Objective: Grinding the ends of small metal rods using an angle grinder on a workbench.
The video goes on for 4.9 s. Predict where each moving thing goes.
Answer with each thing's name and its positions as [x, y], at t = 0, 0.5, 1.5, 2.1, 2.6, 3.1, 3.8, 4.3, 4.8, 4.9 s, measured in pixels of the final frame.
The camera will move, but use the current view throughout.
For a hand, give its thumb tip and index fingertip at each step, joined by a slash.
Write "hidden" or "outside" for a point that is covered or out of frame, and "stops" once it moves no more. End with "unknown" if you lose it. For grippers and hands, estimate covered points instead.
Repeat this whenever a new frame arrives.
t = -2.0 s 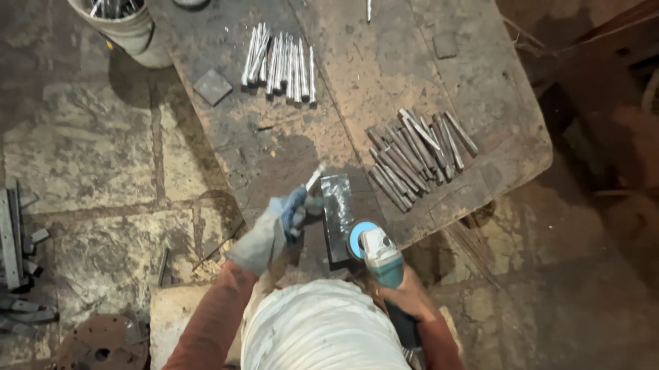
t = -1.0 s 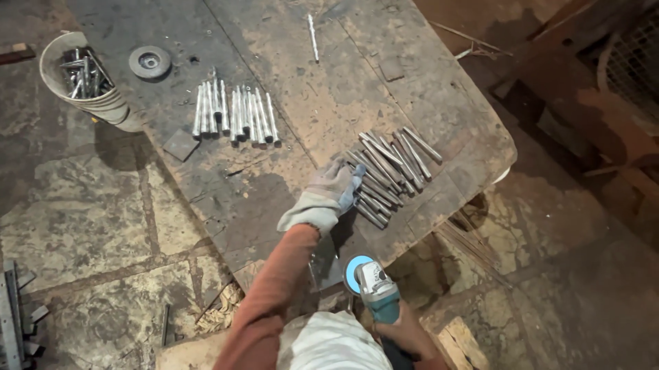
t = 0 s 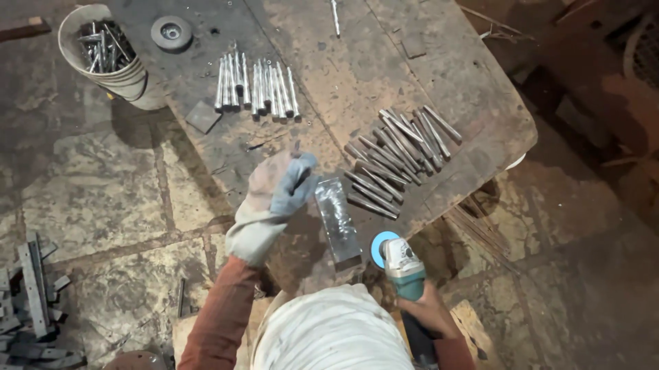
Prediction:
teal angle grinder with blue disc: [406, 270] [403, 270] [403, 256] [379, 246] [371, 238] [359, 235] [349, 253] [350, 255] [352, 257] [359, 242]
dull steel rod: [295, 157] [297, 203] [321, 237] [323, 240] [320, 248] [327, 248] [317, 258] [318, 260] [323, 259] [330, 251]
left hand: [315, 175]/[311, 172] [295, 216]/[294, 209] [311, 255]/[310, 242] [311, 257]/[316, 252] [312, 261]/[318, 266] [321, 262]/[325, 265] [319, 264]/[323, 268] [322, 264]/[327, 266] [326, 264]/[332, 265] [328, 263]/[331, 266]
right hand: [398, 302]/[403, 287] [396, 300]/[399, 290] [405, 291]/[403, 274] [378, 275]/[383, 257] [371, 269]/[379, 258] [360, 265]/[369, 240] [355, 278]/[366, 232] [356, 284]/[366, 244] [359, 286]/[368, 257] [362, 272]/[372, 239]

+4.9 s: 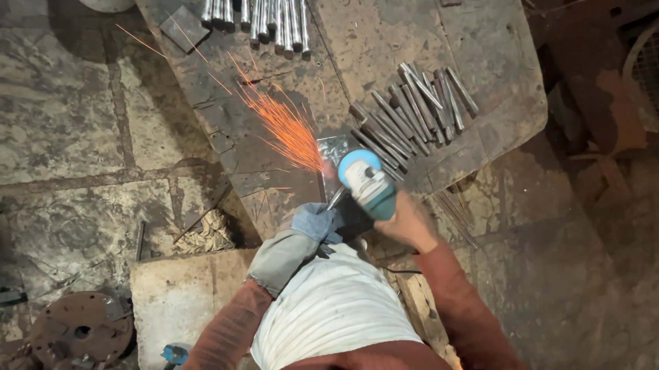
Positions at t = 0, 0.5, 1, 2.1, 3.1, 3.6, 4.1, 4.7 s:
teal angle grinder with blue disc: [375, 192] [374, 192] [370, 190] [376, 226] [380, 214] [376, 223] [381, 214] [374, 222]
left hand: [333, 211]/[335, 215] [329, 212]/[331, 216] [331, 213]/[333, 217] [321, 214]/[321, 221] [319, 220]/[316, 225] [322, 218]/[320, 224] [319, 212]/[315, 217] [323, 216]/[318, 220]
right hand: [377, 222]/[388, 191] [377, 222]/[389, 193] [374, 220]/[385, 183] [373, 253]/[376, 227] [373, 247]/[371, 231] [373, 254]/[369, 235] [373, 248]/[374, 226] [373, 250]/[370, 226]

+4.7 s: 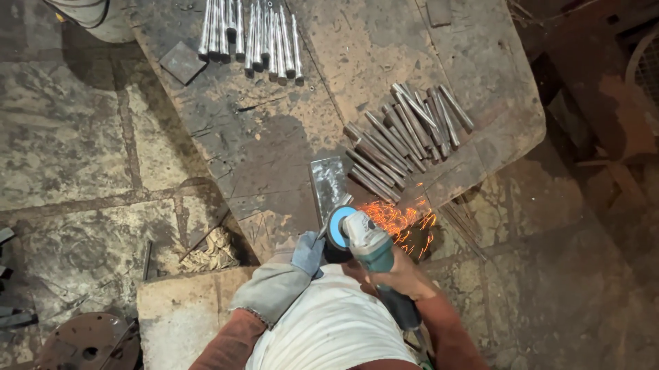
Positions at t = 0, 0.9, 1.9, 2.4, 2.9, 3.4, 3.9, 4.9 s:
teal angle grinder with blue disc: [372, 247] [378, 234] [376, 238] [380, 233] [389, 230] [366, 230] [406, 221] [384, 206]
left hand: [324, 237]/[319, 241] [323, 239]/[323, 242] [326, 239]/[326, 244] [323, 239]/[327, 245] [318, 233]/[321, 234] [319, 228]/[319, 228] [319, 229]/[314, 226] [321, 227]/[320, 234]
right hand: [371, 276]/[369, 251] [369, 268]/[369, 248] [370, 271]/[369, 247] [373, 268]/[372, 247] [381, 259]/[386, 241] [367, 255]/[369, 236] [395, 249]/[401, 233] [379, 236]/[384, 221]

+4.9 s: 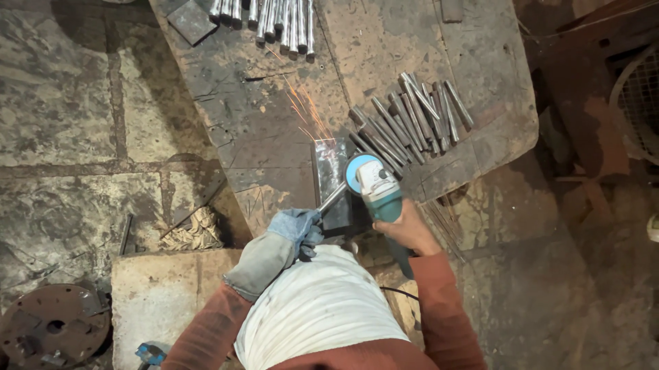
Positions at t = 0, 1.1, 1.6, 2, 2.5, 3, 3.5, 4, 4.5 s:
teal angle grinder with blue disc: [382, 196] [359, 216] [362, 215] [364, 209] [390, 186] [388, 201] [370, 212] [395, 204] [369, 218]
dull steel rod: [333, 198] [322, 213] [325, 210] [327, 209] [338, 200] [337, 203] [328, 209] [337, 205] [326, 215]
left hand: [319, 213]/[316, 220] [323, 216]/[323, 224] [325, 215]/[323, 224] [324, 215]/[323, 223] [323, 218]/[322, 223] [322, 218]/[320, 226] [319, 220]/[319, 228] [324, 218]/[321, 226] [301, 212]/[299, 218]
right hand: [375, 226]/[381, 211] [362, 238]/[364, 215] [361, 236]/[367, 216] [364, 237]/[369, 214] [384, 214]/[395, 199] [380, 230]/[386, 219] [369, 239]/[377, 215] [387, 233]/[390, 217] [370, 244]/[375, 219]

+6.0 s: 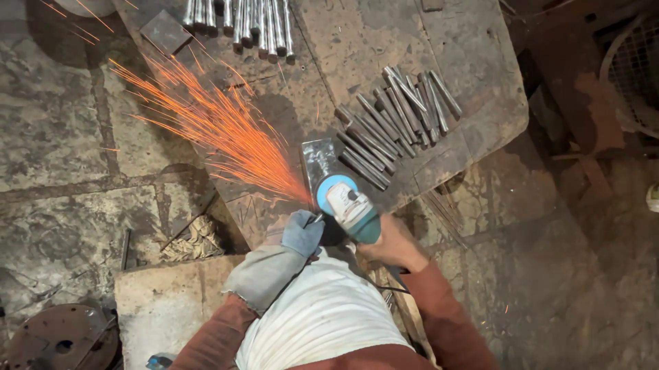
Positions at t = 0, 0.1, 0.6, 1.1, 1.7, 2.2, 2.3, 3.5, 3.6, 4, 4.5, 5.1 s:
teal angle grinder with blue disc: [358, 218] [369, 207] [363, 205] [368, 203] [367, 243] [363, 242] [366, 239] [369, 238] [367, 242] [369, 240] [377, 232] [369, 248]
dull steel rod: [317, 218] [326, 210] [325, 211] [328, 212] [325, 209] [321, 214] [322, 215] [326, 208] stops
left hand: [321, 221]/[318, 225] [321, 222]/[318, 226] [319, 224]/[316, 230] [317, 224]/[315, 230] [312, 230]/[312, 231] [293, 234]/[292, 236] [286, 235]/[285, 236] [294, 246]/[291, 247] [294, 246]/[291, 247] [319, 231]/[315, 233] [322, 232]/[318, 234] [322, 235]/[317, 240]
right hand: [361, 246]/[365, 221] [367, 237]/[371, 216] [362, 235]/[368, 217] [367, 233]/[380, 212] [365, 273]/[365, 244] [361, 269]/[362, 237] [362, 268]/[363, 237] [365, 269]/[366, 242] [365, 269]/[365, 242] [365, 268]/[365, 242] [367, 267]/[367, 247] [367, 277]/[367, 250]

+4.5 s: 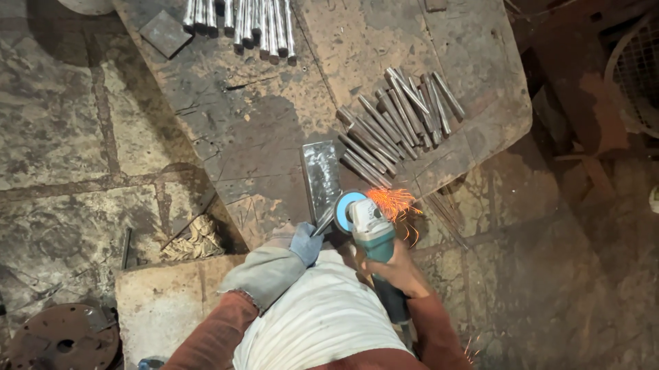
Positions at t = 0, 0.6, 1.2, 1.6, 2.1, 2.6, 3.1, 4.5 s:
teal angle grinder with blue disc: [375, 235] [367, 251] [374, 233] [387, 230] [384, 206] [358, 215] [385, 225] [361, 235]
dull steel rod: [326, 217] [328, 214] [328, 211] [325, 200] [325, 204] [316, 214] [325, 200] [332, 192]
left hand: [321, 234]/[316, 236] [320, 237]/[316, 242] [322, 233]/[320, 241] [311, 219]/[307, 223] [316, 219]/[311, 223] [318, 217]/[315, 224] [310, 213]/[304, 215] [307, 215]/[311, 209]
right hand: [365, 270]/[365, 250] [364, 280]/[365, 253] [367, 266]/[368, 247] [377, 260]/[380, 244] [376, 234]/[381, 215] [359, 244]/[363, 226] [380, 257]/[388, 233] [364, 265]/[368, 226]

